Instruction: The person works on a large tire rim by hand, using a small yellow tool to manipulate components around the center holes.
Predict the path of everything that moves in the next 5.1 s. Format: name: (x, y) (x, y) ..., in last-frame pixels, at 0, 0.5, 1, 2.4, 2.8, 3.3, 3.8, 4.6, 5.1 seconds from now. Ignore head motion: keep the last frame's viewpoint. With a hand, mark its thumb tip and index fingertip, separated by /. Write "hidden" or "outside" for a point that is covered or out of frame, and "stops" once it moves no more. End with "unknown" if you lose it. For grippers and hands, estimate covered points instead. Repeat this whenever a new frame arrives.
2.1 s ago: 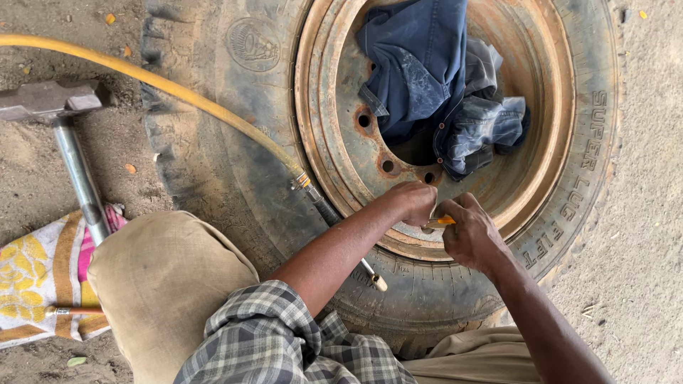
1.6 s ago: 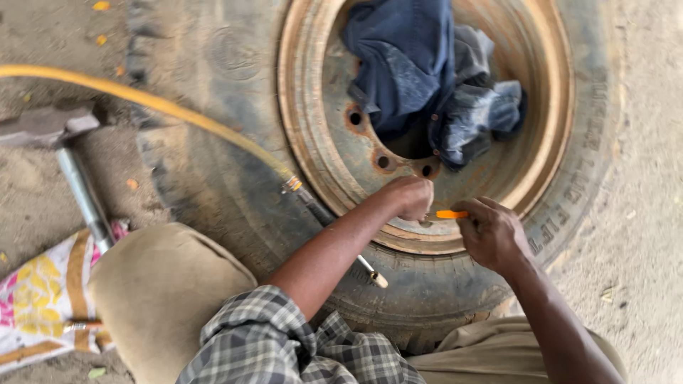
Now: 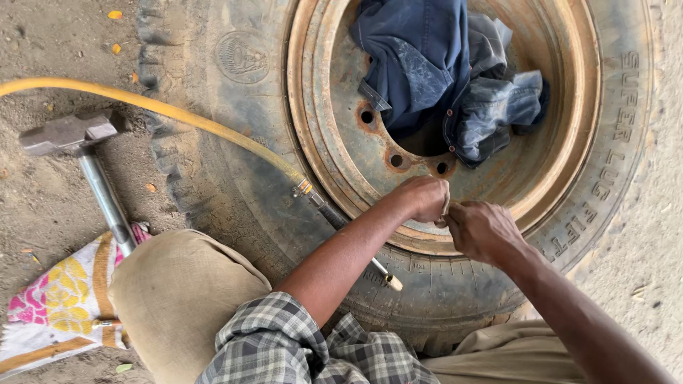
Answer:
small yellow-handled tool: (450, 215) (462, 226) (474, 237) (415, 268) (412, 267) (456, 223) (450, 214) (451, 215) (439, 212)
left hand: (436, 219)/(432, 220) (435, 214)/(434, 212) (434, 221)/(439, 216) (424, 200)/(426, 201) (420, 201)/(422, 203) (418, 209)/(425, 208) (420, 209)/(427, 211) stops
right hand: (449, 219)/(454, 226) (471, 233)/(470, 230) (484, 241)/(475, 237) (424, 271)/(414, 267) (424, 273)/(414, 267) (454, 221)/(451, 220) (447, 217)/(447, 210) (446, 215)/(447, 210) (439, 214)/(439, 213)

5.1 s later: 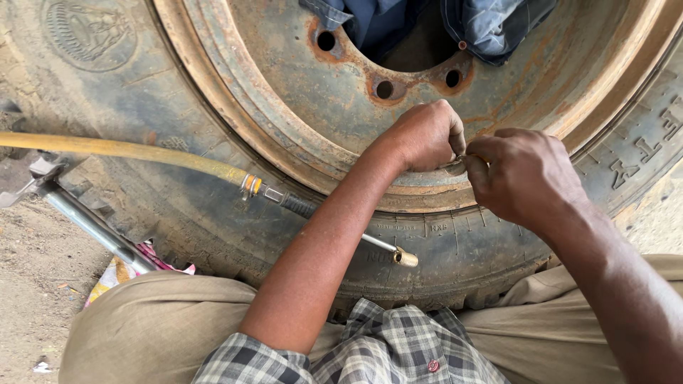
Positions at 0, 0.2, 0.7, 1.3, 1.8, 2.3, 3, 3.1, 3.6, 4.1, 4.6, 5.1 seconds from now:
small yellow-handled tool: (471, 158) (474, 154) (466, 160) (474, 159) (518, 148) (446, 237) (431, 242) (431, 241) hidden hidden hidden hidden
left hand: (439, 157)/(459, 157) (440, 158)/(458, 158) (439, 158)/(456, 156) (437, 160)/(456, 163) (436, 160)/(457, 163) (430, 164)/(438, 158) (421, 151)/(428, 148) (421, 151)/(426, 148) (420, 147)/(420, 145) (403, 151)/(402, 148) (391, 144)/(396, 147) (390, 146)/(389, 140)
right hand: (469, 162)/(471, 158) (461, 158)/(460, 151) (462, 157)/(453, 155) (468, 162)/(462, 159) (500, 154)/(503, 155) (451, 252)/(446, 233) (436, 257)/(436, 243) (438, 256)/(434, 239) (454, 239)/(446, 221) (436, 230)/(431, 218) (421, 219)/(421, 209) (424, 215)/(424, 206)

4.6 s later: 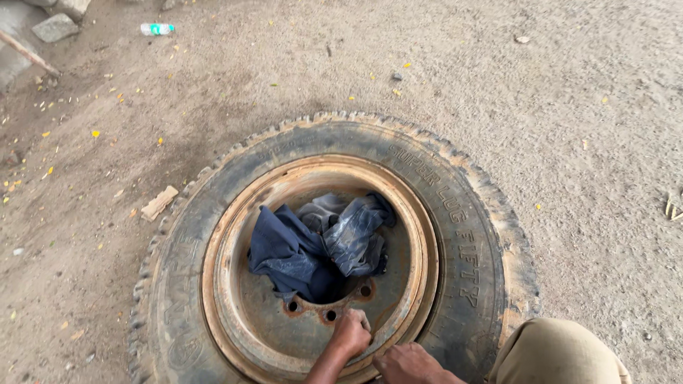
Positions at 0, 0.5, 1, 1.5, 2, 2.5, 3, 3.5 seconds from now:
yellow air hose with metal inflator chuck: (203, 363) (203, 363) (203, 363) (203, 363) (203, 363) (203, 363) (164, 379) outside
left hand: (363, 331)/(367, 332) (367, 334)/(367, 330) (337, 334)/(334, 329) (328, 308)/(323, 300) (356, 334)/(346, 321) (351, 330)/(344, 319) (257, 332)/(246, 322) outside
right hand: (385, 373)/(389, 367) (387, 369)/(390, 365) (404, 354)/(395, 349) (407, 366)/(400, 356) (404, 372)/(399, 354) (409, 368)/(403, 350) (381, 374)/(380, 356) outside

